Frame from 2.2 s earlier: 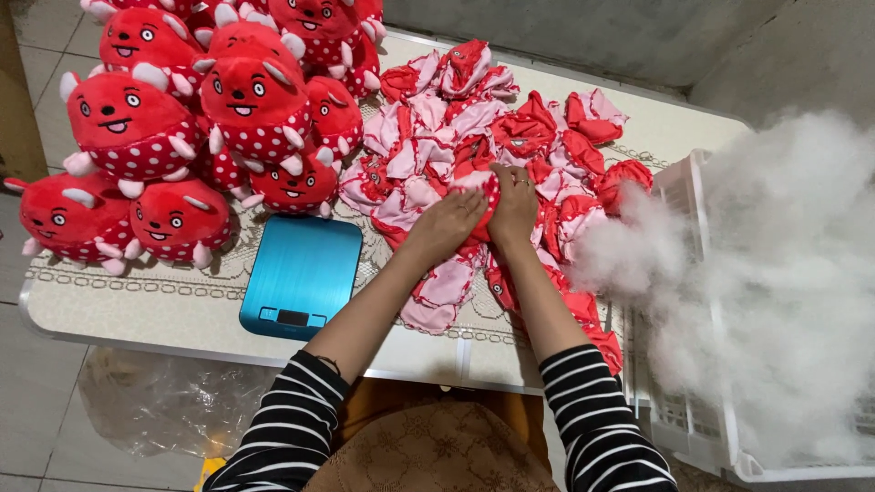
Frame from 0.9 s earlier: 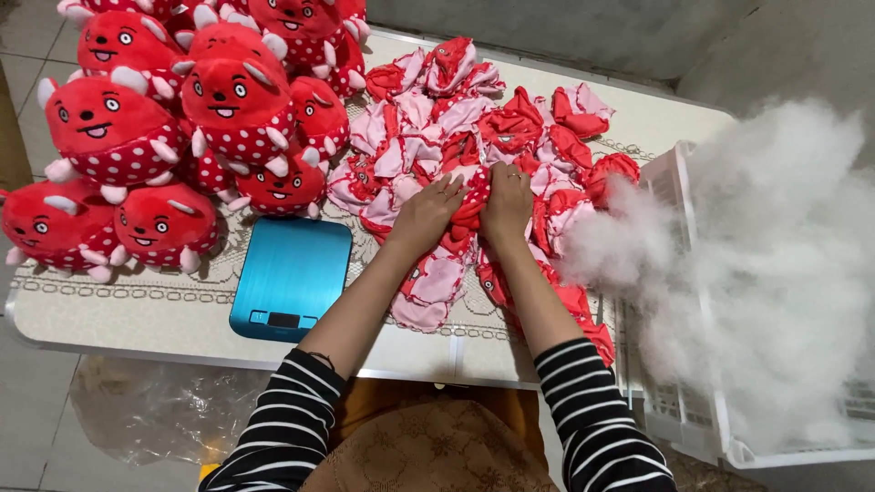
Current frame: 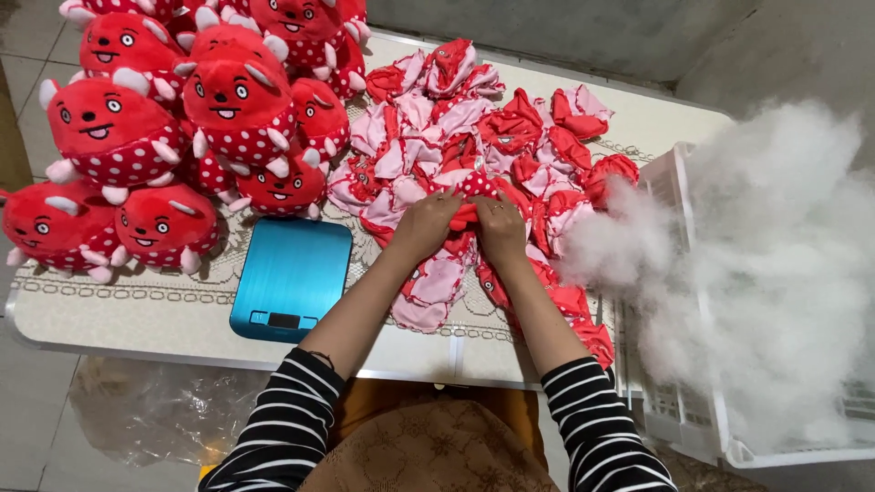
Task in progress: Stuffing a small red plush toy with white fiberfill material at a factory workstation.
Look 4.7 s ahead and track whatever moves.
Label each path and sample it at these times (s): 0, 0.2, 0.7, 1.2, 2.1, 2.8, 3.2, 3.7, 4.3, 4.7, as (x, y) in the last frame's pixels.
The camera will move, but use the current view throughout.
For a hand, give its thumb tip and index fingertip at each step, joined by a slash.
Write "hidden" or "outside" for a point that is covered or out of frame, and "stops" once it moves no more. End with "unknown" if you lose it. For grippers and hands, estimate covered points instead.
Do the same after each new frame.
left hand: (449, 217)/(460, 200) (461, 230)/(465, 189) (453, 218)/(464, 195) (462, 196)/(463, 194) (462, 228)/(466, 186) (548, 223)/(563, 181) (583, 235)/(597, 219) (573, 222)/(577, 217) (558, 220)/(558, 217) (542, 211)/(541, 211)
right hand: (476, 207)/(471, 198) (480, 207)/(477, 205) (475, 210)/(467, 183) (476, 212)/(470, 196) (463, 227)/(466, 183) (555, 227)/(591, 185) (576, 245)/(598, 220) (572, 255)/(612, 208) (583, 233)/(583, 231) (607, 237)/(603, 234)

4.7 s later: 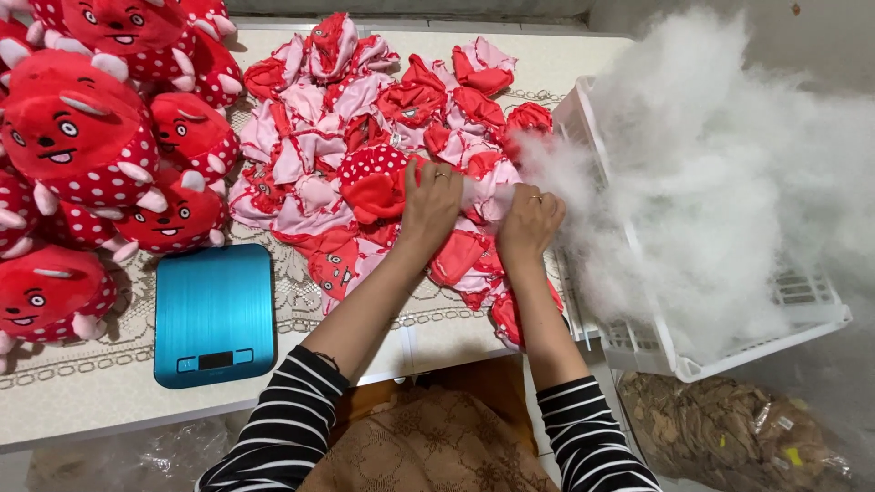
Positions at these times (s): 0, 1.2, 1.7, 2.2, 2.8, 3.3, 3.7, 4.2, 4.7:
small tuft of white fiberfill: (487, 197) (398, 191) (403, 192) (400, 201) (392, 206) (379, 202) (374, 209) (377, 208) (390, 198)
left hand: (450, 184)/(451, 185) (369, 190)/(376, 163) (382, 211)/(350, 169) (367, 194)/(356, 157) (378, 197)/(353, 152) (362, 192)/(345, 152) (352, 193)/(334, 151) (354, 194)/(343, 159) (371, 193)/(353, 155)
right hand: (522, 194)/(519, 193) (406, 200)/(392, 182) (427, 193)/(405, 178) (411, 198)/(408, 195) (396, 211)/(393, 198) (386, 213)/(378, 190) (382, 209)/(372, 187) (372, 212)/(371, 204) (389, 209)/(387, 201)

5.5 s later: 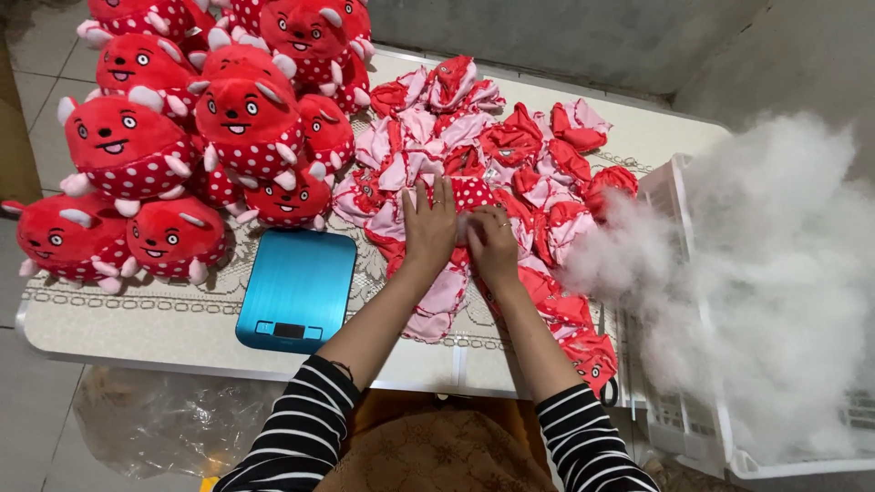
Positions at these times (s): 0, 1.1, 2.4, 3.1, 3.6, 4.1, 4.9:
left hand: (459, 210)/(447, 178) (464, 216)/(462, 186) (465, 213)/(477, 186) (464, 218)/(481, 188) (458, 225)/(471, 212) stops
right hand: (470, 226)/(471, 216) (463, 191)/(472, 180) (483, 214)/(474, 180) (477, 208)/(479, 169) (488, 197)/(473, 167) (477, 202)/(471, 175) (479, 209)/(475, 176)

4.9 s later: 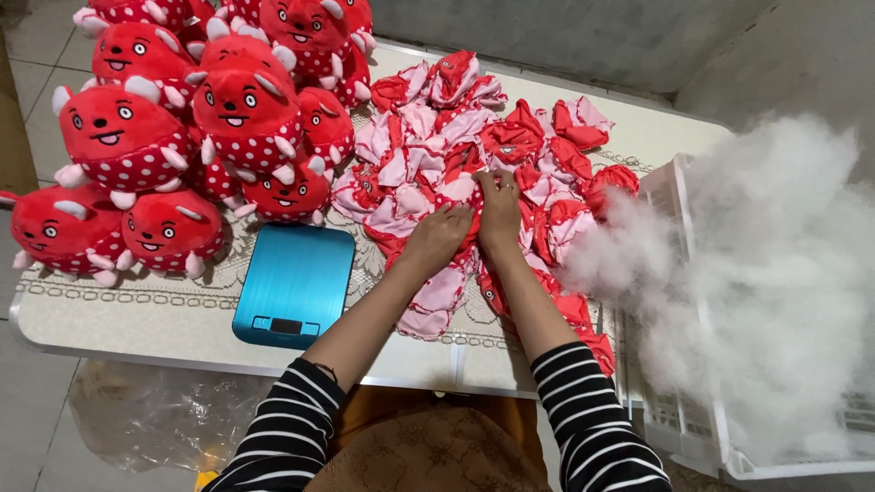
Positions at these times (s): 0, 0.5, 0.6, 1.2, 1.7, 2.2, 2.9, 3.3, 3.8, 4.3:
left hand: (461, 227)/(474, 212) (459, 220)/(464, 192) (455, 217)/(462, 199) (453, 222)/(456, 197) (469, 218)/(468, 190) (462, 231)/(470, 204) (461, 215)/(465, 203) (452, 212)/(463, 201) (456, 217)/(461, 201) (462, 223)/(467, 206)
right hand: (479, 209)/(475, 176) (469, 222)/(470, 204) (463, 233)/(467, 203) (474, 216)/(469, 211) (468, 234)/(475, 200) (474, 228)/(477, 209) (483, 220)/(474, 202) (468, 212)/(466, 210) (475, 217)/(469, 207) (482, 220)/(471, 200)

